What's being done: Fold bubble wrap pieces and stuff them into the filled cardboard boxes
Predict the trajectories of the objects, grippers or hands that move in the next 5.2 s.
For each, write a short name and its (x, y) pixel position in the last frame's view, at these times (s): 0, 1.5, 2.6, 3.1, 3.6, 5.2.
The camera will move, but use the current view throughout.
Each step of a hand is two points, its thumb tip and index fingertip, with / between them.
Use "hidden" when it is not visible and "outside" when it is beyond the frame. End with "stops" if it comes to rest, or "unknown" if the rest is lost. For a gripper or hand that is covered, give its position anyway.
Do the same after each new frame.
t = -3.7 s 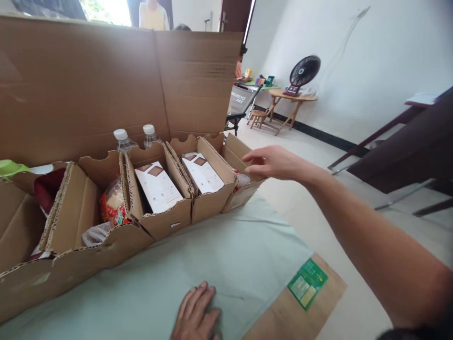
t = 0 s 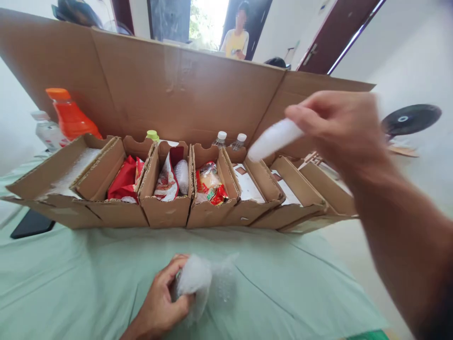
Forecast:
small bubble wrap piece: (204, 283) (155, 299) hidden outside outside hidden
curled bubble wrap piece: (275, 139) (139, 272) hidden outside outside outside
rolled bubble wrap piece: (182, 176) hidden (110, 199) (59, 299) outside outside
rectangular bubble wrap sheet: (74, 172) (74, 172) (74, 172) (64, 175) outside outside
left hand: (195, 295)/(199, 270) (119, 315)/(134, 274) unknown
right hand: (276, 121)/(275, 133) (182, 167)/(182, 169) (81, 184)/(84, 193) (69, 172)/(77, 165) outside outside

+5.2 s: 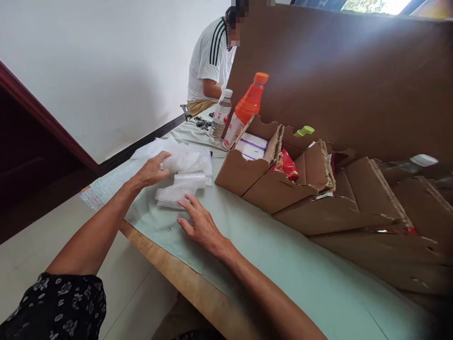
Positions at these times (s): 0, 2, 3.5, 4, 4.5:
cardboard box with red and pink snack packets: hidden hidden outside (397, 304) (397, 304)
curled bubble wrap piece: (172, 196) (163, 200) stops
rolled bubble wrap piece: (190, 180) (190, 180) (190, 180) (190, 180) (247, 234)
left hand: (168, 169)/(171, 156) (261, 317)/(267, 308) outside (239, 285)/(250, 274) (234, 247)/(244, 244)

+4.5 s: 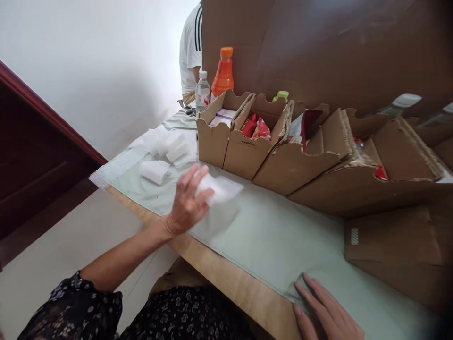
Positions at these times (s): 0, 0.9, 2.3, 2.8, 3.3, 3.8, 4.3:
curled bubble wrap piece: (154, 172) (133, 192) (149, 164) (103, 163) (124, 173) (141, 180) (135, 183)
rolled bubble wrap piece: (218, 189) (207, 181) (218, 226) (148, 161) (163, 173) (171, 150) (167, 157)
rectangular bubble wrap sheet: hidden (179, 144) (179, 144) (179, 144) (179, 144) (175, 139) (169, 133)
left hand: (202, 196)/(210, 193) (112, 175)/(115, 174) (160, 175)/(155, 161) (92, 164)/(98, 165) unknown

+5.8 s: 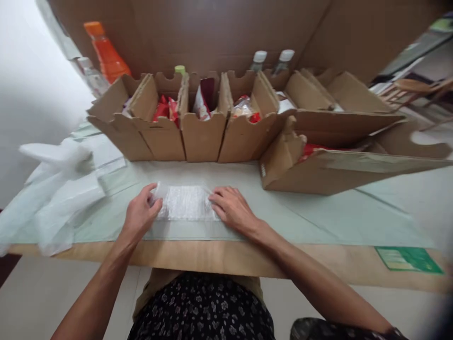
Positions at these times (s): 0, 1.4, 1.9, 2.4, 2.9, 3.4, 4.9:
rectangular bubble wrap sheet: (184, 203) (216, 207) (218, 215) (218, 216) (214, 214) (219, 216) (215, 212)
left hand: (161, 198)/(157, 186) (190, 205)/(191, 196) (183, 208)/(179, 186) (210, 229)/(207, 205) (183, 215)/(177, 212) (200, 192)/(202, 174) (203, 225)/(209, 216)
right hand: (215, 204)/(209, 200) (242, 200)/(239, 191) (250, 200)/(246, 188) (233, 225)/(229, 205) (243, 203)/(243, 205) (243, 240)/(232, 222) (234, 226)/(226, 218)

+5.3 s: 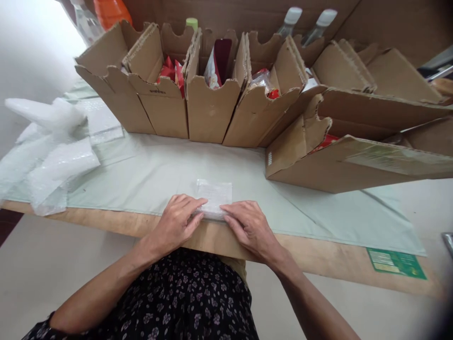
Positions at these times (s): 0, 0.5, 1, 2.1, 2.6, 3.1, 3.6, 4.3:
cardboard box with red and pink snack packets: (350, 146) (350, 146) (350, 146) (372, 157) (375, 149) (378, 154) (337, 201) (295, 166)
rectangular bubble wrap sheet: (214, 201) (214, 197) (235, 223) hidden hidden hidden (291, 209) (291, 209)
left hand: (201, 210)/(207, 203) (198, 209)/(196, 196) (234, 224)/(230, 216) (319, 167)/(349, 170) (322, 165)/(350, 168) (299, 170)/(305, 130) (265, 237)/(260, 213) (252, 222)/(239, 184)
right hand: (226, 213)/(218, 206) (224, 206)/(218, 200) (252, 232)/(248, 221) unknown

